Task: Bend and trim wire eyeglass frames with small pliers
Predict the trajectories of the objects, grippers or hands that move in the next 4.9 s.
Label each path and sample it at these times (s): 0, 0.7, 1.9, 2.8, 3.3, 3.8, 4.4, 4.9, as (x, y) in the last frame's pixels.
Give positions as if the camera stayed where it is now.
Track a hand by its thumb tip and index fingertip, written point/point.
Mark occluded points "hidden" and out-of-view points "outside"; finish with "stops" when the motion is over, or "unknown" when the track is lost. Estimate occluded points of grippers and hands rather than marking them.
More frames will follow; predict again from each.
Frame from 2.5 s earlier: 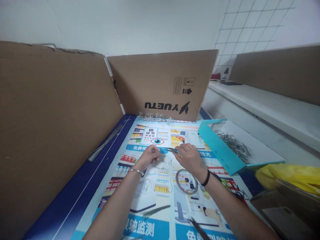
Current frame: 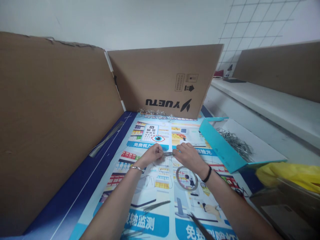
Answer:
small pliers: (171, 153) (171, 154) (172, 154) (171, 155) (171, 155) (171, 154) (170, 154) (177, 151)
right hand: (176, 154)/(176, 154) (175, 156)/(176, 154) (175, 157)/(176, 155) (174, 156)/(175, 155) (174, 157)/(176, 156) (174, 157)/(176, 154) (174, 156)/(176, 155) (181, 153)/(181, 149)

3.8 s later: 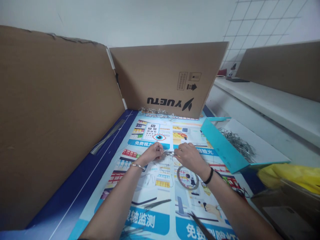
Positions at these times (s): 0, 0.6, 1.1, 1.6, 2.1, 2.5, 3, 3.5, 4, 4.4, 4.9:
small pliers: (172, 153) (172, 153) (179, 150) (177, 151) (178, 149) (178, 149) (176, 148) (177, 150) (177, 151) (176, 151) (175, 147)
left hand: (164, 153)/(162, 150) (164, 153)/(162, 150) (165, 153)/(162, 149) (165, 154)/(162, 150) (164, 152)/(163, 151) (163, 153)/(164, 151) (166, 155)/(168, 154) (164, 153)/(165, 152) (165, 149)/(163, 149) (165, 150)/(163, 150) (162, 148)/(160, 146)
right hand: (175, 156)/(177, 154) (175, 155)/(177, 154) (182, 152)/(183, 148) (181, 152)/(182, 150) (182, 150)/(183, 149) (182, 150)/(183, 149) (179, 151)/(180, 149) (180, 152)/(182, 151) (179, 154)/(181, 152) (179, 153)/(181, 153) (177, 150)/(179, 149)

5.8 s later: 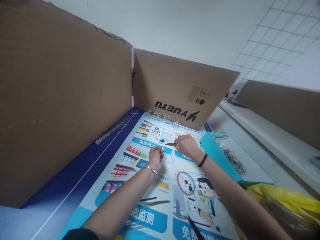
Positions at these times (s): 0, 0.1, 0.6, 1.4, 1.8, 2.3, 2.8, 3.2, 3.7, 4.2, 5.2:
small pliers: (173, 144) (173, 145) (176, 149) (180, 151) (177, 154) (175, 153) stops
left hand: (161, 149)/(159, 147) (162, 149)/(159, 147) (163, 150)/(160, 147) (170, 150)/(167, 147) (169, 153)/(166, 152) stops
right hand: (175, 146)/(178, 145) (176, 147)/(178, 146) (179, 151)/(179, 150) (182, 154)/(182, 153) (179, 155)/(179, 154) (177, 156)/(178, 154) (177, 155)/(178, 154) (178, 156)/(178, 154) (176, 156)/(177, 154) (177, 157)/(177, 154) (176, 158)/(175, 156)

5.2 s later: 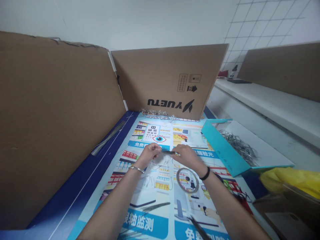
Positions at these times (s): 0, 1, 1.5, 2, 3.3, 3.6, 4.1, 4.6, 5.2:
small pliers: (171, 153) (173, 152) (172, 152) (172, 153) (170, 152) (169, 152) (169, 154) (175, 146) (175, 149)
thin metal wire frame piece: (162, 151) (163, 151) (163, 150) (162, 151) (159, 149) (159, 149) (158, 151) (153, 147) (161, 156)
left hand: (162, 150)/(160, 150) (162, 149)/(161, 150) (162, 150)/(161, 150) (162, 150)/(161, 149) (160, 147)/(157, 150) (159, 147)/(157, 151) (158, 149)/(156, 152) (154, 147)/(153, 153) (161, 163)/(163, 153)
right hand: (173, 155)/(172, 153) (175, 155)/(178, 153) (173, 155)/(176, 153) (174, 155)/(175, 153) (172, 154)/(175, 153) (171, 154)/(174, 154) (170, 155)/(173, 155) (177, 149)/(177, 146) (176, 151)/(176, 148)

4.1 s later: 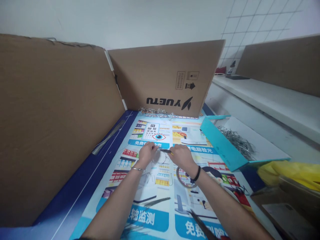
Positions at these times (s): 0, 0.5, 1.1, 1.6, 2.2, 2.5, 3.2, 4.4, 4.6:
small pliers: (168, 151) (174, 144) (174, 146) stops
thin metal wire frame piece: (158, 149) (153, 145) (160, 153) (160, 135) hidden hidden hidden hidden hidden
left hand: (158, 147)/(156, 150) (154, 145)/(153, 150) (161, 160)/(162, 151) (161, 138)/(162, 137) (169, 125)/(167, 129) (136, 185)/(135, 187) (112, 219)/(112, 224) (110, 213)/(113, 216) (109, 199)/(111, 200)
right hand: (170, 153)/(172, 152) (176, 146)/(177, 144) (175, 148)/(175, 145) stops

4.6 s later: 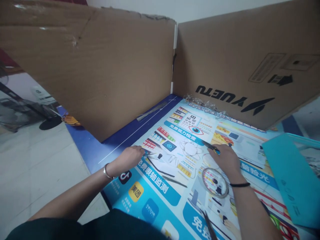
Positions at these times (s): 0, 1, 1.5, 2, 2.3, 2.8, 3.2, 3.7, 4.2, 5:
small pliers: (212, 147) (212, 146) (212, 146) (212, 146) (210, 140) (204, 139) (203, 144) (207, 140) (207, 141) (204, 145)
thin metal wire frame piece: (146, 153) (172, 153) (199, 165) (199, 167) (190, 140) (183, 133) (191, 139) (187, 137) (191, 138) (193, 139)
left hand: (140, 154)/(141, 156) (170, 155)/(168, 154) (195, 168)/(195, 166) (193, 167)/(193, 168) (187, 139)/(188, 141) (181, 132)/(181, 133) (185, 137)/(186, 139) (185, 136)/(185, 138) (189, 140)/(188, 140) (188, 138)/(189, 140)
right hand: (210, 149)/(212, 147) (211, 148)/(212, 146) (210, 148)/(212, 147) (211, 149)/(212, 147) (210, 144)/(210, 141) (203, 143)/(202, 145) (199, 145)/(197, 146) (207, 143)/(205, 147) (208, 144)/(206, 146) (205, 148)/(206, 148)

